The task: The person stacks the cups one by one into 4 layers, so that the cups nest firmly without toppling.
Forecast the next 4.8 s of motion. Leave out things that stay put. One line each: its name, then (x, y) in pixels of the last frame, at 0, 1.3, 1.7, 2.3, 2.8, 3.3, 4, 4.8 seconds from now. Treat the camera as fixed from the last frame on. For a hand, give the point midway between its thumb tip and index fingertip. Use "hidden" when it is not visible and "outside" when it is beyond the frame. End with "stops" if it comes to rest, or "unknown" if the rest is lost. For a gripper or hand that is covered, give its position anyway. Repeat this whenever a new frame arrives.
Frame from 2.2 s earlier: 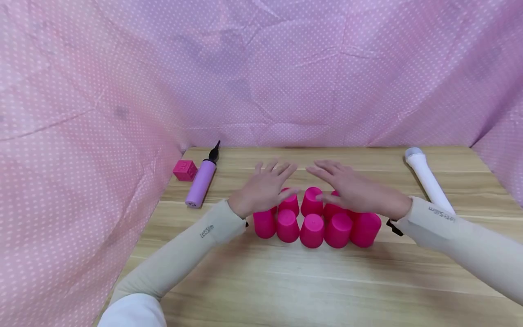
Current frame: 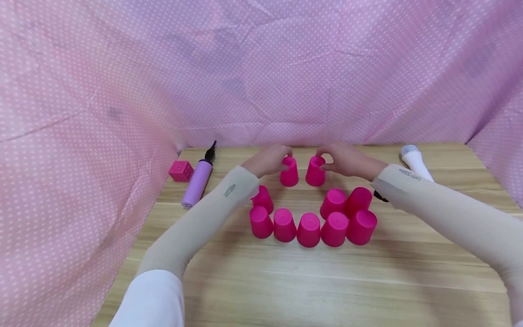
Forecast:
pink plastic cup: (263, 198) (263, 199) (263, 198) (263, 174) stops
pink plastic cup: (333, 203) (330, 204) (330, 203) (339, 172) stops
left hand: (288, 165) (259, 200) (258, 199) (261, 168) (261, 168) (256, 193) (255, 221) (257, 220)
right hand: (319, 165) (339, 203) (337, 201) (345, 166) (344, 166) (361, 188) (366, 202) (365, 203)

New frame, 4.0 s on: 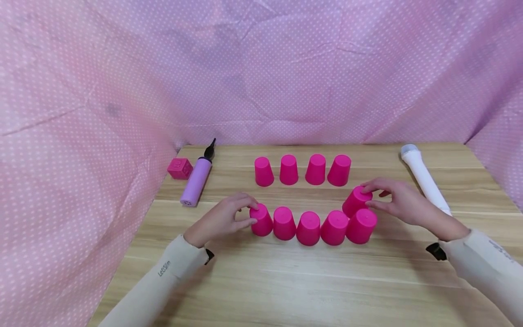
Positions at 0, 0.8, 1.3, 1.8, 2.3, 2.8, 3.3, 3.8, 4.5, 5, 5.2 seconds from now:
pink plastic cup: (356, 200) (356, 200) (355, 195) (340, 156) (329, 148) (329, 147) (330, 152) stops
pink plastic cup: (261, 220) (261, 219) (259, 198) (266, 154) (276, 149) stops
left hand: (255, 219) (257, 218) (255, 194) (263, 150) (273, 143) (275, 142) (275, 158) (283, 212) (282, 222) (282, 223) (280, 216)
right hand: (366, 201) (365, 202) (366, 192) (347, 152) (337, 144) (337, 143) (338, 154) (318, 217) (312, 230) (311, 229) (313, 221)

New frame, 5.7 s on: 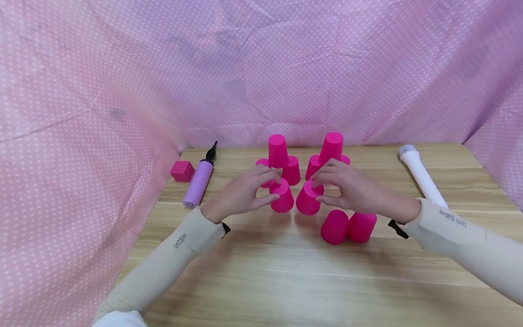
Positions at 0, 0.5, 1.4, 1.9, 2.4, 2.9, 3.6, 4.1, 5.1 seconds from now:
pink plastic cup: (281, 195) (276, 139) (289, 124) stops
pink plastic cup: (309, 198) (307, 151) (304, 149) stops
pink plastic cup: (334, 227) (334, 227) (334, 227) (334, 227) (334, 227) (334, 227) (336, 227) (336, 227) (327, 216)
pink plastic cup: (361, 227) (361, 227) (361, 227) (361, 227) (361, 227) (361, 227) (358, 220) (358, 221) (358, 213)
left hand: (278, 193) (271, 135) (288, 112) (286, 111) (312, 171) (339, 228) (339, 230) (339, 230) (330, 216)
right hand: (315, 197) (312, 147) (306, 141) (307, 141) (328, 166) (365, 221) (367, 226) (368, 227) (366, 216)

